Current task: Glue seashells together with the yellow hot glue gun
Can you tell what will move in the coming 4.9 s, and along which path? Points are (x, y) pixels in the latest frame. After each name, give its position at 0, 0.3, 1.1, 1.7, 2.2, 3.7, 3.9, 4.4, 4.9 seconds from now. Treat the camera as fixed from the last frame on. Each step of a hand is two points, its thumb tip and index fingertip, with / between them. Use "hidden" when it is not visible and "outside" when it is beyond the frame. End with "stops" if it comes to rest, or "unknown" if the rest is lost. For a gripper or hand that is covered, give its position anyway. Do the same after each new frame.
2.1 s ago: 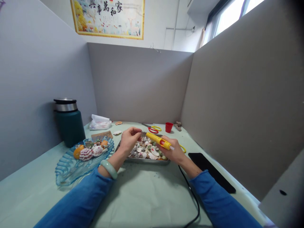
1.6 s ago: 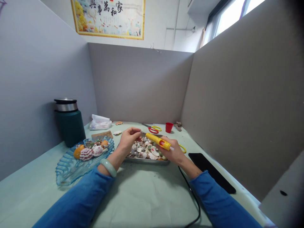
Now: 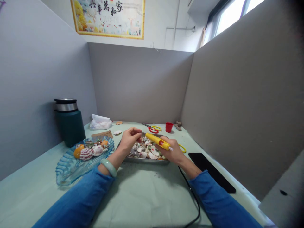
yellow hot glue gun: (159, 142) (159, 142) (159, 141) (159, 141) (160, 141) (156, 151) stops
left hand: (144, 133)/(141, 132) (142, 132)/(139, 131) (143, 133)/(141, 132) (143, 132)/(140, 131) (142, 132)/(139, 130) (140, 130)/(136, 129) (142, 131)/(138, 130) (145, 132)/(142, 131) (144, 132)/(141, 130)
right hand: (156, 146)/(160, 146) (156, 147)/(160, 146) (156, 146)/(160, 146) (156, 145)/(160, 146) (157, 145)/(160, 146) (151, 131)/(151, 134) (155, 126)/(155, 129) (151, 129)/(150, 130) (149, 131)/(147, 131)

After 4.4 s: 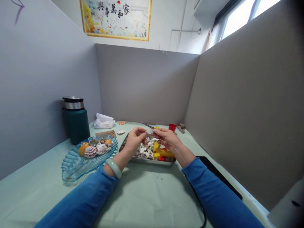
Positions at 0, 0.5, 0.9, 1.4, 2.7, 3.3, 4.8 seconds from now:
left hand: (148, 133)/(145, 132) (148, 133)/(144, 131) (148, 134)/(145, 132) (147, 134)/(144, 133) (151, 134)/(152, 129) (151, 135)/(150, 133) (150, 137)/(149, 134)
right hand: (154, 130)/(154, 131) (152, 132)/(150, 132) (151, 133)/(150, 133) (151, 134)/(150, 134) (155, 131)/(153, 130) (155, 135)/(153, 134) (154, 137)/(153, 138)

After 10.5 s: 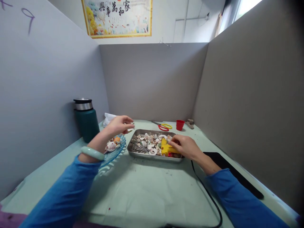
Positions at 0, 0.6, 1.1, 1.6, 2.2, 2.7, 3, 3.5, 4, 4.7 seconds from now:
yellow hot glue gun: (167, 148) (167, 148) (167, 147) (167, 147) (167, 147) (167, 148) (168, 147) (171, 127) (183, 126) (176, 131)
small white seashell: (133, 124) (122, 127) hidden hidden hidden hidden hidden hidden hidden hidden
left hand: (136, 127)/(135, 124) (125, 130)/(120, 132) (124, 138)/(125, 137) (120, 138)/(121, 138) (119, 140)/(120, 139) (122, 140)/(120, 140) (120, 143)/(120, 143) (118, 141)/(122, 139) (121, 135)/(122, 135) (141, 146)/(142, 144)
right hand: (170, 142)/(173, 144) (169, 144)/(172, 145) (169, 150)/(172, 146) (169, 150)/(172, 146) (168, 150)/(172, 146) (168, 150)/(172, 145) (172, 151)/(171, 145) (175, 132)/(175, 136) (180, 129)/(175, 131) (169, 138)/(171, 140)

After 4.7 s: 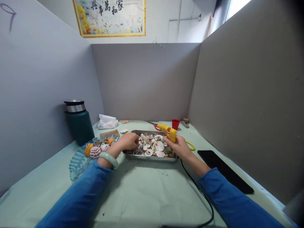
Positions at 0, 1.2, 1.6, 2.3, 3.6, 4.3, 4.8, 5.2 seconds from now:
yellow hot glue gun: (169, 132) (168, 132) (170, 131) (167, 132) (169, 131) (170, 130) (169, 131) (165, 138)
small pale seashell piece: hidden hidden (142, 142) (157, 143) (152, 142) (151, 141) (154, 138) (148, 132)
left hand: (136, 147)/(138, 146) (135, 146)/(137, 144) (143, 143)/(143, 142) (155, 144)/(156, 143) (155, 143)/(152, 142) (150, 144)/(151, 141) (155, 139)/(155, 141) (148, 133)/(147, 134)
right hand: (164, 138)/(166, 141) (163, 140)/(165, 139) (164, 137)/(165, 139) (159, 142)/(159, 137) (162, 140)/(162, 136) (161, 140)/(162, 135) (162, 138)/(161, 136) (164, 143)/(163, 142)

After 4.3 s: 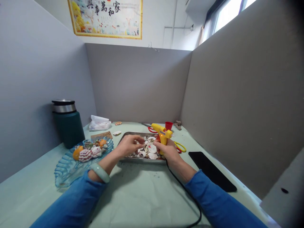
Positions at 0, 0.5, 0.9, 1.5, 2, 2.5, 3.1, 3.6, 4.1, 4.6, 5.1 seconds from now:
yellow hot glue gun: (163, 132) (162, 133) (158, 140) (154, 145) stops
small pale seashell piece: (144, 143) (147, 140) (142, 133) (140, 136) stops
left hand: (144, 146)/(145, 143) (148, 141)/(148, 143) (141, 135)/(141, 136) stops
right hand: (154, 142)/(155, 137) (155, 140)/(154, 138) (157, 145)/(156, 144) (158, 150)/(156, 149) stops

